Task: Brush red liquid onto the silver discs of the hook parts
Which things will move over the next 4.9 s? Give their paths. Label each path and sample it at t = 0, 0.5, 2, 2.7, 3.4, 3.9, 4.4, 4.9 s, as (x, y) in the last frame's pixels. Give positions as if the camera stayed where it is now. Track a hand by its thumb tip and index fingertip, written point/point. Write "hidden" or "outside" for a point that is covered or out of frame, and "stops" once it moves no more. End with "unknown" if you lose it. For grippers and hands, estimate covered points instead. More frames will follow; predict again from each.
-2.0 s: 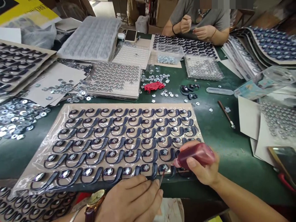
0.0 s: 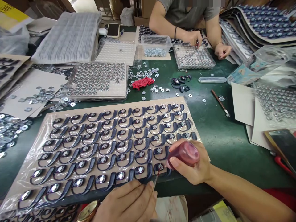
red squeeze bottle: (184, 154) (185, 157) (177, 137) (176, 134) (178, 133) (179, 133) (179, 137) (173, 118)
thin metal-handled brush: (155, 183) (152, 181) (156, 162) (155, 162) (155, 161) (154, 160) (135, 170) (149, 146)
left hand: (151, 209)/(156, 197) (148, 201)/(156, 194) (155, 183)/(158, 173) (155, 186)/(158, 176) (154, 181)/(157, 174) (152, 176)/(158, 170) (140, 165)/(152, 160) (147, 166)/(154, 156)
right hand: (173, 160)/(175, 159) (173, 161)/(174, 159) (167, 144)/(166, 135) (166, 140)/(166, 134) (168, 137)/(167, 135) (168, 136)/(168, 136) (169, 146)/(168, 136) (162, 124)/(163, 119)

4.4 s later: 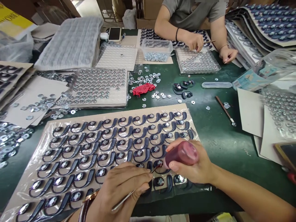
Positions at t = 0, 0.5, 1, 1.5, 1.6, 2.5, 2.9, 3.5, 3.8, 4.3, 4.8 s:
red squeeze bottle: (182, 155) (175, 133) (169, 136) (172, 132) (173, 133) (174, 133) (172, 138) (171, 121) (169, 123) (167, 122) (169, 120)
thin metal-handled brush: (133, 192) (150, 163) (151, 160) (151, 160) (151, 160) (149, 157) (131, 164) (146, 144) (149, 144) stops
left hand: (139, 184)/(152, 181) (147, 187)/(154, 174) (146, 184)/(154, 173) (147, 182)/(154, 173) (148, 182)/(154, 173) (145, 171)/(153, 167) (137, 163)/(147, 158) (141, 162)/(153, 152) (144, 162)/(154, 156) stops
right hand: (170, 165)/(169, 153) (164, 138)/(164, 132) (159, 143)/(159, 136) (162, 137)/(162, 133) (162, 137)/(162, 133) (163, 136)/(164, 134) (162, 146)/(163, 138) (161, 124)/(161, 120) (159, 129)/(159, 123) (159, 128)/(159, 123) (160, 124)/(160, 122)

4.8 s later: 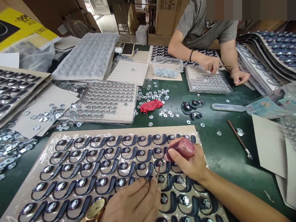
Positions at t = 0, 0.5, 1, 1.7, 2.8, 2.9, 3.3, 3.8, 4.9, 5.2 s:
red squeeze bottle: (180, 149) (179, 149) (181, 149) (182, 150) (176, 137) (175, 139) (174, 138) (176, 136) (176, 139) (182, 138)
thin metal-handled brush: (157, 176) (158, 176) (157, 174) (156, 174) (153, 160) (153, 160) (154, 159) (154, 159) (143, 166) (136, 164)
left hand: (152, 206)/(161, 195) (152, 203)/(160, 192) (153, 203)/(160, 192) (152, 194)/(161, 186) (150, 181)/(158, 171) (148, 182)/(158, 172) (148, 182)/(159, 172) (148, 183)/(158, 173) (140, 168)/(154, 164) (142, 163)/(151, 159)
right hand: (170, 153)/(170, 149) (168, 154)/(169, 149) (171, 151)/(171, 149) (171, 153)/(172, 152) (167, 141)/(167, 137) (165, 144)/(166, 138) (165, 142)/(165, 137) (167, 138)/(167, 137) (165, 142)/(165, 140) (169, 142)/(169, 136)

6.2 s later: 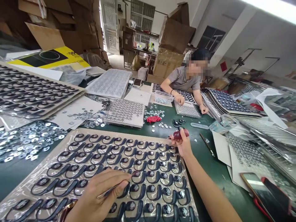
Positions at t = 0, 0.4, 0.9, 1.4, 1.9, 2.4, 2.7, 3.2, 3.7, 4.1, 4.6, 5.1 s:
red squeeze bottle: (180, 134) (187, 135) (160, 119) (167, 124) (163, 130) (161, 133) (162, 132) (163, 130) (163, 131) (163, 131) (162, 134) (177, 132)
thin metal-handled brush: (115, 186) (109, 191) (118, 185) (144, 147) (151, 145) (151, 145) (151, 145) (151, 144) (151, 143) (145, 149) (141, 139) (161, 144)
left hand: (123, 187)/(131, 177) (115, 195)/(121, 182) (110, 201)/(119, 190) (140, 159)/(148, 151) (150, 154)/(153, 150) (150, 154)/(154, 151) (149, 155)/(154, 151) (149, 152)/(153, 149) (150, 150)/(154, 149) (146, 149)/(154, 145) (145, 139)/(149, 139) (161, 151)/(164, 149)
right hand: (182, 130)/(176, 136) (194, 130)/(183, 133) (159, 117)/(160, 117) (167, 118)/(164, 125) (159, 128)/(158, 131) (155, 134)/(156, 134) (156, 133)/(156, 134) (158, 130)/(158, 134) (159, 130)/(159, 135) (158, 130)/(158, 135) (156, 135)/(157, 135) (173, 130)/(171, 132)

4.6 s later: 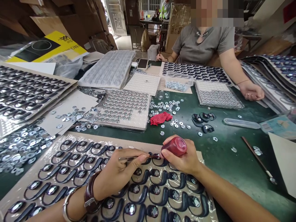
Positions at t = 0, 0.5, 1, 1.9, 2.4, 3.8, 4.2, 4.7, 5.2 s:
red squeeze bottle: (174, 148) (202, 146) (196, 150) (197, 148) (199, 147) (196, 150) (207, 154) (200, 164) (198, 164)
thin metal-handled brush: (136, 158) (172, 169) (175, 170) (175, 171) (175, 172) (160, 169) (171, 185) (175, 186) (175, 187)
left hand: (144, 159)/(150, 158) (170, 189)/(177, 180) (174, 199)/(180, 185) (172, 196)/(179, 184) (174, 194)/(180, 183) (166, 170)/(176, 169) (167, 206)/(177, 197) (170, 211)/(178, 203) (170, 213)/(177, 205)
right hand: (164, 150)/(165, 148) (194, 142)/(190, 143) (185, 149)/(184, 150) (187, 145)/(185, 148) (189, 145)/(187, 149) (186, 149)/(185, 152) (196, 152)/(193, 156) (188, 164)/(188, 169) (186, 164)/(187, 168)

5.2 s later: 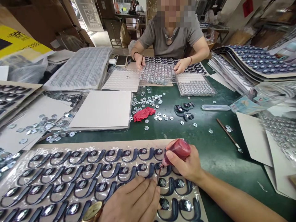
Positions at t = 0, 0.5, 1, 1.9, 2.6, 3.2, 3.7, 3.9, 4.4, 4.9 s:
red squeeze bottle: (178, 152) (177, 150) (178, 150) (180, 149) (179, 151) (188, 142) (190, 160) (190, 171) (185, 173) (184, 170)
thin metal-handled brush: (158, 178) (158, 178) (157, 178) (157, 177) (141, 187) (155, 187) (156, 205) (158, 207) (161, 203) (161, 201)
left hand: (152, 204)/(161, 194) (155, 204)/(161, 193) (152, 204)/(160, 194) (153, 199)/(160, 190) (147, 184)/(159, 181) outside/(156, 216) outside outside outside outside
right hand: (167, 154)/(168, 158) (167, 153)/(167, 157) (168, 151)/(167, 152) (170, 149)/(171, 157) (168, 153)/(168, 156) (186, 135)/(178, 144) (183, 158)/(180, 159) (179, 170)/(179, 165) (173, 179)/(173, 170) (173, 175)/(173, 169)

